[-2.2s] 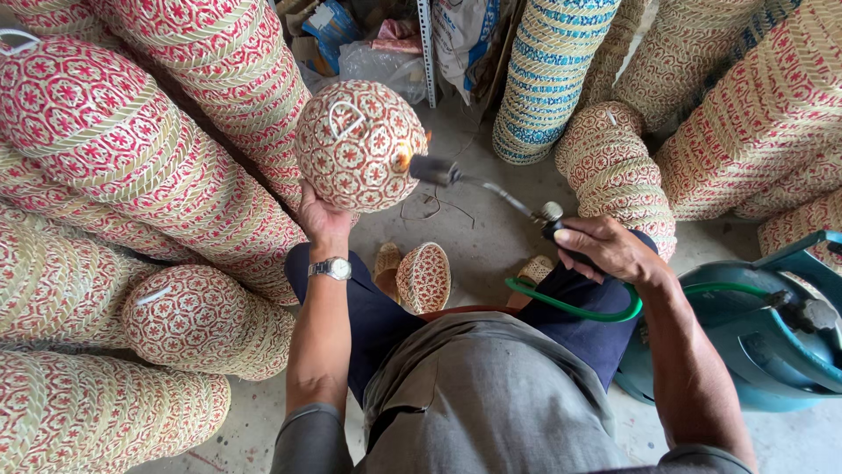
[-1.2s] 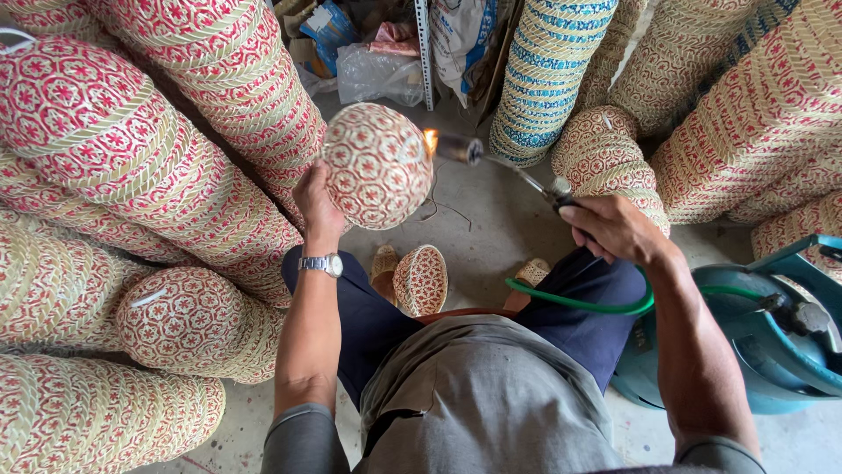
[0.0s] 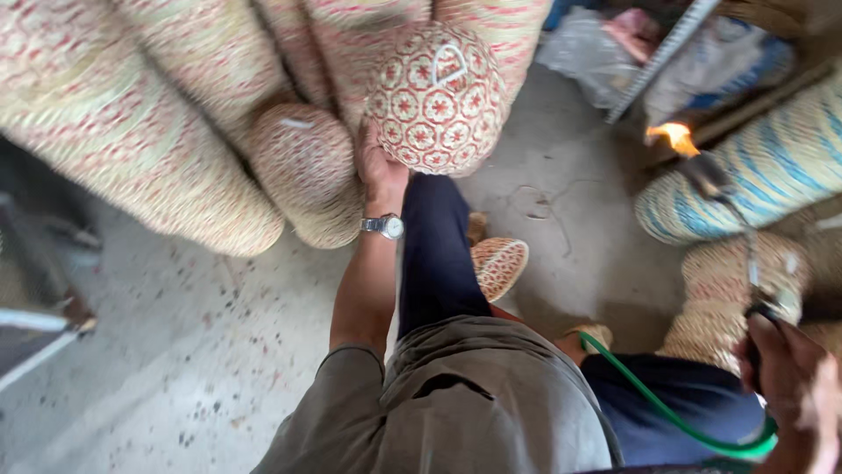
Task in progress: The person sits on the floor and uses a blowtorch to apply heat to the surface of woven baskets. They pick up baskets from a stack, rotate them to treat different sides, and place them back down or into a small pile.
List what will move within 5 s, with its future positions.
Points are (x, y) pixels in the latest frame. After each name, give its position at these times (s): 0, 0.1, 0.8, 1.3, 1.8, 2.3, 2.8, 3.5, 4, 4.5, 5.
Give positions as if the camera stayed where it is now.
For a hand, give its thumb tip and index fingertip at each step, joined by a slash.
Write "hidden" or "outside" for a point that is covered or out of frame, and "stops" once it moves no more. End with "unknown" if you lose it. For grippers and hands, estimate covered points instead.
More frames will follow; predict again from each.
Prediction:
gas blowtorch with green hose: (751, 257) (755, 247) (731, 253) (699, 240) (687, 242) (709, 273) (667, 262) (686, 249) (704, 265) (699, 319) (647, 314)
red-patterned woven dome basket: (434, 100) (376, 97) (295, 158) (290, 152) (285, 166) stops
red-patterned woven dome basket: (497, 267) (497, 267) (497, 267) (497, 267) (497, 267) (495, 281) (557, 166) (605, 204) (598, 197) (584, 177) (574, 152)
left hand: (364, 121)/(373, 106) (314, 131)/(323, 110) (243, 171)/(241, 182) (304, 139)/(245, 131) (519, 252)/(518, 236) (483, 265)/(481, 262) (521, 193)/(507, 168) (543, 211)/(551, 175) (536, 206)/(543, 167) (528, 198)/(529, 162) (522, 192)/(505, 151)
right hand: (757, 322)/(740, 348) (761, 317)/(747, 342) (741, 314)/(729, 353) (713, 300)/(704, 325) (687, 288)/(674, 308) (698, 320)/(678, 339) (665, 319)/(655, 343) (683, 310)/(671, 336) (694, 321)/(679, 345) (687, 374)/(669, 404) (651, 368)/(642, 393)

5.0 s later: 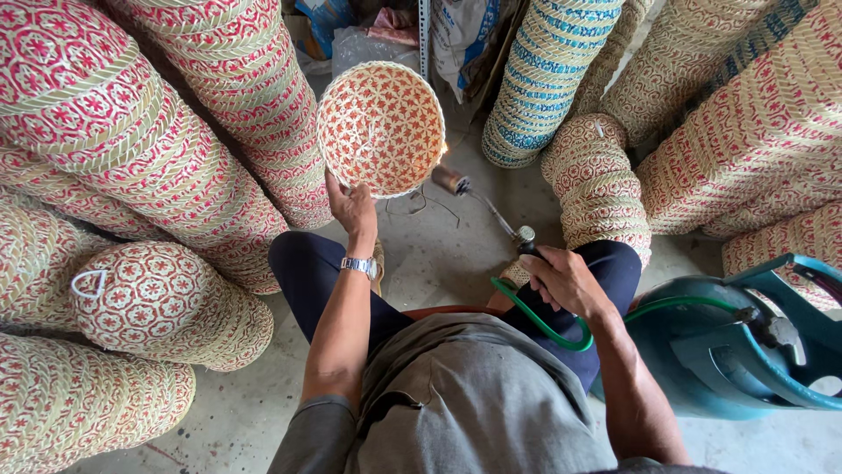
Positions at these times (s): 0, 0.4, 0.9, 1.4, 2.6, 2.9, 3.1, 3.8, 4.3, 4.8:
gas blowtorch with green hose: (500, 217) (467, 171) (519, 156) (556, 137) (448, 185) (460, 179) (449, 208) (480, 202) (453, 191) (521, 158)
red-patterned woven dome basket: (382, 129) (411, 153) (443, 160) (478, 202) (399, 152) (383, 147) (370, 140) (360, 142) (416, 173) (450, 206)
left hand: (363, 184)/(327, 160) (389, 203)/(359, 176) (430, 211)/(408, 196) (416, 205)/(387, 181) (377, 206)/(358, 188) (372, 203)/(344, 186) (366, 199)/(337, 184) (357, 201)/(321, 186) (376, 209)/(372, 195) (402, 209)/(374, 182)
right hand: (526, 254)/(534, 276) (481, 222)/(492, 229) (496, 211)/(513, 226) (536, 196)/(550, 203) (475, 230)/(489, 232) (481, 225)/(498, 233) (483, 241)/(491, 241) (508, 236)/(520, 258) (484, 231)/(494, 234) (504, 208)/(516, 222)

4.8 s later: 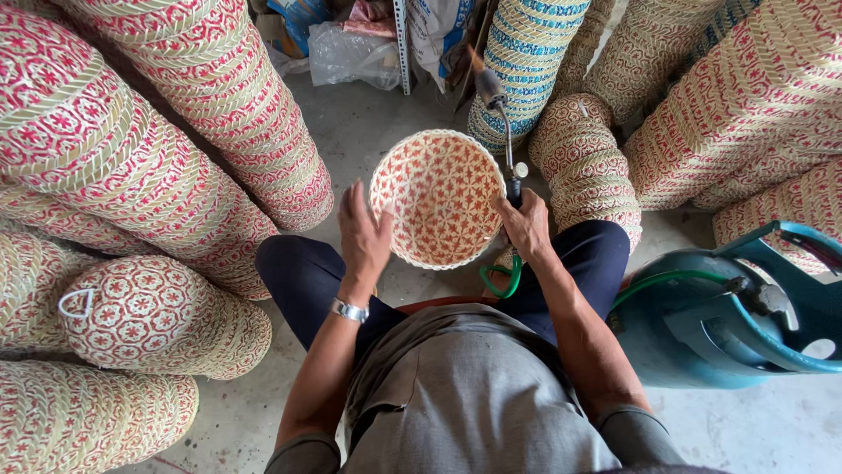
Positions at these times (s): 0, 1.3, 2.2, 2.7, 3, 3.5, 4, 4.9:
gas blowtorch with green hose: (508, 145) (466, 200) (484, 209) (493, 186) (485, 172) (448, 189) (486, 133) (507, 127)
red-patterned woven dome basket: (438, 199) (353, 154) (329, 140) (324, 138) (340, 150) (349, 155) (363, 165) (181, 224)
left hand: (391, 205)/(360, 179) (305, 180)/(314, 190) (273, 182)/(292, 159) (261, 172)/(272, 155) (286, 171)/(295, 164) (312, 174)/(320, 161) (305, 173)/(316, 180) (157, 285)/(144, 268)
right hand: (493, 197)/(507, 211) (514, 235)/(532, 254) (524, 237)/(541, 260) (526, 216)/(546, 240) (530, 204)/(551, 226) (501, 220)/(518, 234) (537, 179)/(560, 205) (533, 180)/(538, 206)

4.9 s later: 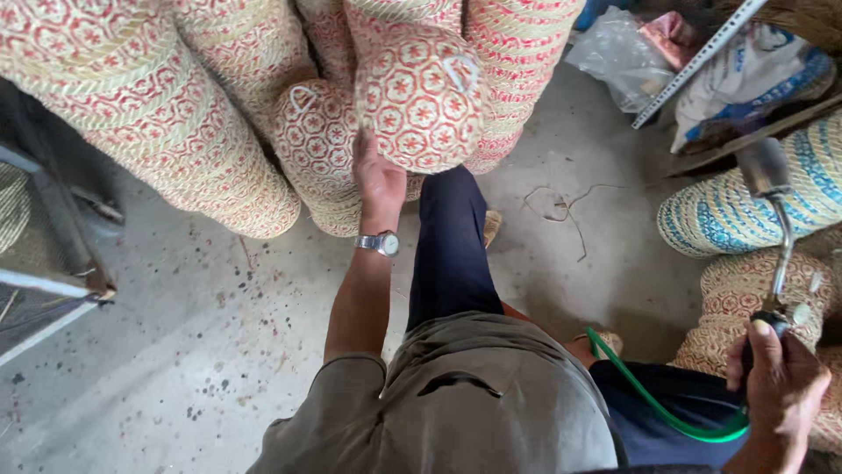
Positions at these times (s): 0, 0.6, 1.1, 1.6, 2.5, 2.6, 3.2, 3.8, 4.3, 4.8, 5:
gas blowtorch with green hose: (784, 257) (749, 242) (731, 238) (741, 248) (648, 221) (630, 205) (576, 196) (573, 210) (598, 207) (788, 271) outside
red-patterned woven dome basket: (421, 103) (324, 110) (300, 106) (304, 122) stops
stack of nested woven baskets: (743, 323) (743, 323) (743, 323) (743, 323) (743, 323) (743, 323) (759, 343) (718, 345) (721, 313) (782, 313) (782, 313)
left hand: (368, 134)/(369, 113) (271, 131)/(265, 136) (327, 130)/(294, 76) (351, 131)/(320, 87) (623, 263)/(624, 270) (606, 241)/(606, 250) (555, 225)/(554, 232) (555, 234)/(554, 241) (579, 237)/(578, 243) (748, 291)/(751, 280) (765, 294)/(769, 292)
right hand: (759, 324)/(735, 348) (732, 312)/(720, 323) (720, 303)/(710, 319) (721, 303)/(701, 319) (630, 312)/(665, 291) (720, 344)/(742, 345) (727, 345)/(788, 346) (683, 333)/(719, 312) (656, 302)/(665, 286) (702, 283)/(727, 272) (753, 317)/(767, 311)

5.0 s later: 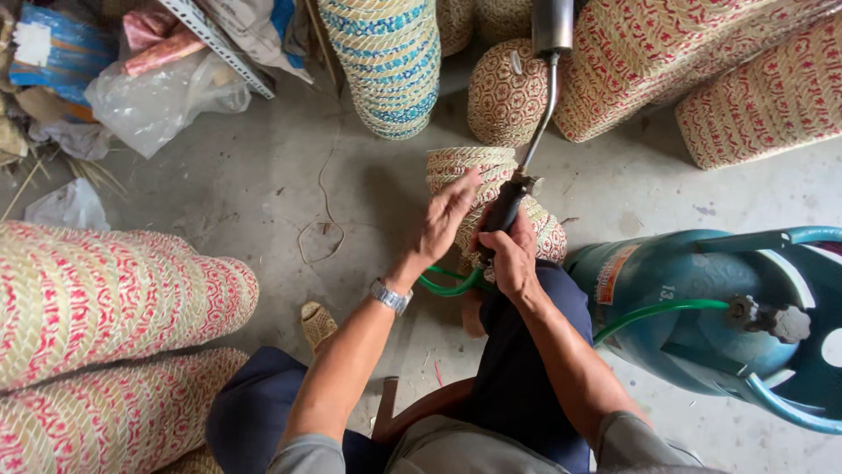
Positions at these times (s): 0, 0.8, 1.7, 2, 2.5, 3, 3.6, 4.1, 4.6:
gas blowtorch with green hose: (535, 142) (470, 155) (381, 246) (368, 267) (371, 269) (353, 318) (412, 327) (403, 402) (401, 401)
stack of nested woven baskets: (489, 204) (480, 215) (473, 207) stops
red-patterned woven dome basket: hidden hidden (363, 345) (317, 332) (314, 373) (334, 401) (183, 452) outside (134, 463)
red-patterned woven dome basket: hidden hidden hidden (341, 322) (349, 368) (367, 418) outside stops
left hand: (467, 194)/(470, 168) (445, 202)/(437, 198) (373, 320)/(374, 326) (340, 341)/(343, 347) (312, 405)/(321, 399) (349, 411)/(357, 402) outside outside outside
right hand: (483, 238)/(484, 213) (473, 224)/(469, 225) (413, 296)/(421, 282) (382, 327)/(408, 306) (381, 336)/(412, 314) (378, 393)/(412, 355) (452, 386)/(463, 376) (470, 444)/(494, 410) (468, 443)/(492, 416)

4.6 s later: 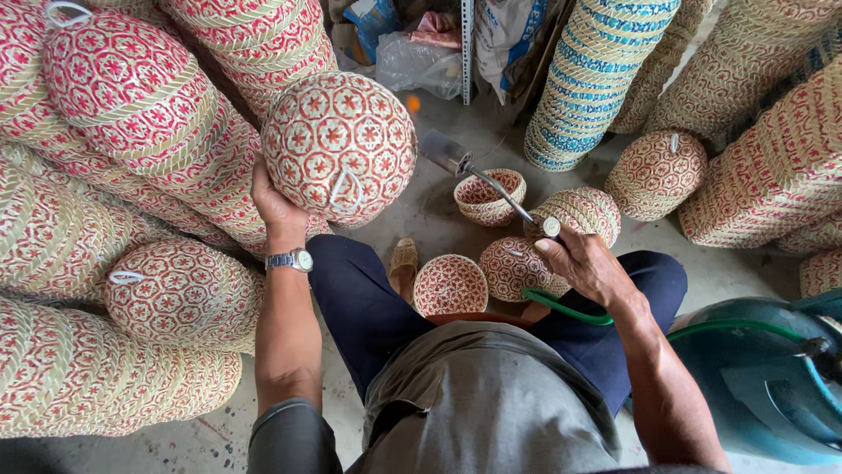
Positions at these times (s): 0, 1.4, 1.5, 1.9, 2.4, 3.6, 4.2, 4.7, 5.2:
gas blowtorch with green hose: (510, 201) (509, 198) (501, 216) (499, 203) (509, 172) (501, 206) (525, 205) (548, 173) (525, 183)
red-patterned woven dome basket: (339, 146) (343, 131) (343, 134) (348, 134) (378, 165) (374, 148) (363, 149) (381, 161) (368, 141)
left hand: (254, 153)/(276, 130) (267, 138)/(281, 128) (270, 135)/(284, 138) (291, 136)/(304, 159) (340, 164)/(343, 174) (330, 176)/(343, 166) (308, 184)/(320, 168) (316, 160)/(327, 157) (393, 187)/(392, 179)
right hand: (540, 249)/(558, 258) (538, 250)/(557, 257) (537, 257)/(549, 259) (530, 248)/(549, 251) (538, 212)/(556, 221) (535, 251)/(551, 244) (557, 239)/(572, 256) (580, 203)/(592, 233) (559, 220)/(581, 225)

